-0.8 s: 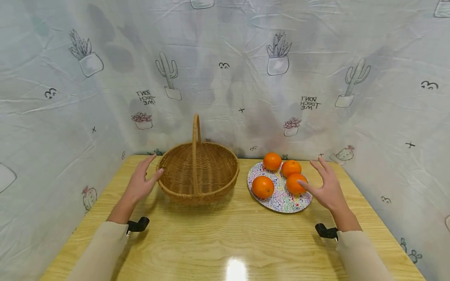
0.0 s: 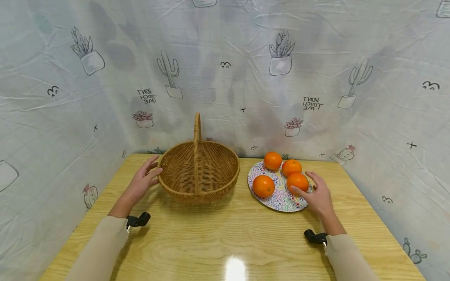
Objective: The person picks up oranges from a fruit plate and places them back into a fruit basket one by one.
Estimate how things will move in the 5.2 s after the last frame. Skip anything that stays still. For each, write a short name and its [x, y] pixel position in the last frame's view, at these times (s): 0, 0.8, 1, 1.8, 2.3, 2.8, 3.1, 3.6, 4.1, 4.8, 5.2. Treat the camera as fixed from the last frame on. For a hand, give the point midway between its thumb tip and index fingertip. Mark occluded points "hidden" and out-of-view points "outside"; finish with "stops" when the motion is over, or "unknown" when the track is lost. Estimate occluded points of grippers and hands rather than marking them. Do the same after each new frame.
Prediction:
orange: [297, 183] [298, 184] [297, 184] [296, 179] [281, 169] [262, 162] [250, 163] [236, 158] [229, 148] [217, 140] [208, 140]
right hand: [299, 180] [296, 181] [296, 181] [294, 174] [279, 166] [259, 160] [248, 159] [233, 154] [224, 145] [210, 138] [201, 139]

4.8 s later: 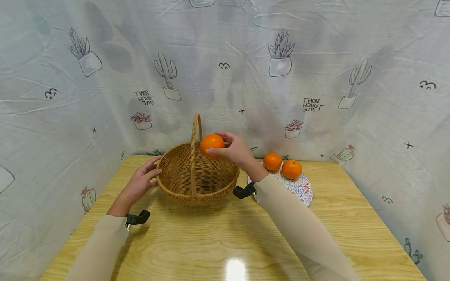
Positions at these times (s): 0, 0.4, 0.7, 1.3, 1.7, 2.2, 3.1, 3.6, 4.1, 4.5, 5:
orange: [212, 146] [199, 148] [187, 153] [179, 161] [177, 162] [179, 159] [186, 169] [191, 185] stops
right hand: [208, 141] [198, 142] [194, 143] [189, 147] [185, 151] [184, 154] [189, 159] [191, 158] [198, 154] [211, 149] [233, 153]

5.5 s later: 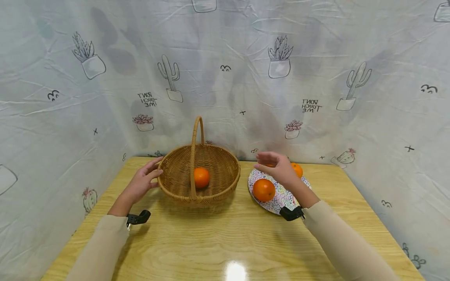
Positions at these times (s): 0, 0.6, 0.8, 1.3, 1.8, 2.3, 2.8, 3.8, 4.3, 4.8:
orange: [264, 190] [264, 190] [264, 190] [264, 190] [264, 187] [264, 187] [264, 188] [263, 190] [260, 188] [255, 184]
right hand: [254, 162] [267, 172] [268, 175] [265, 183] [261, 184] [261, 185] [261, 185] [261, 187] [259, 185] [254, 181]

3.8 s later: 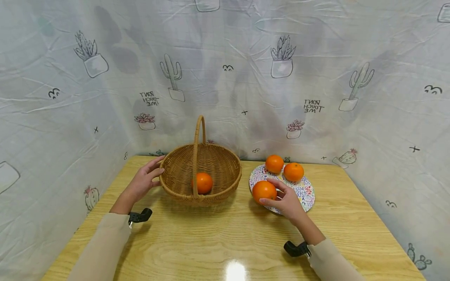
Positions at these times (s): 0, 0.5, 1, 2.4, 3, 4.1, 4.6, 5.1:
orange: [264, 193] [261, 191] [257, 187] [240, 171] [230, 162] [218, 151] [212, 150] [210, 148]
right hand: [263, 190] [260, 188] [256, 184] [238, 168] [228, 158] [215, 147] [209, 147] [206, 144]

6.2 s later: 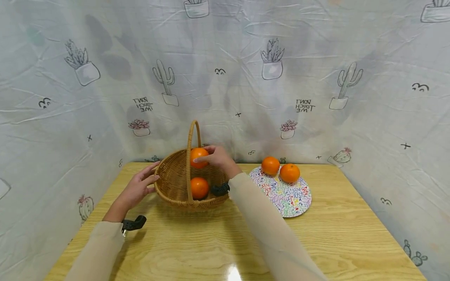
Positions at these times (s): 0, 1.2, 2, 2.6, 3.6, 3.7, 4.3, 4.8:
orange: [199, 158] [204, 157] [204, 159] [192, 186] stops
right hand: [193, 156] [197, 158] [199, 159] [198, 158] [209, 153] [211, 153] [230, 156] [248, 157]

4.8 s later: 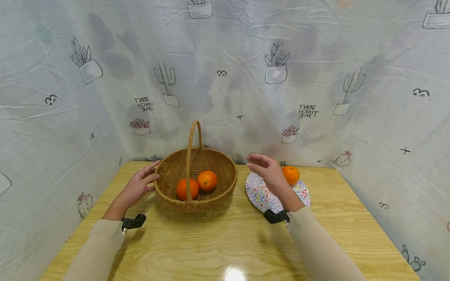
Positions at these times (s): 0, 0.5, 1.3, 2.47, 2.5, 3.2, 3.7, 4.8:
right hand: [247, 161] [263, 162] [291, 165] [286, 172] stops

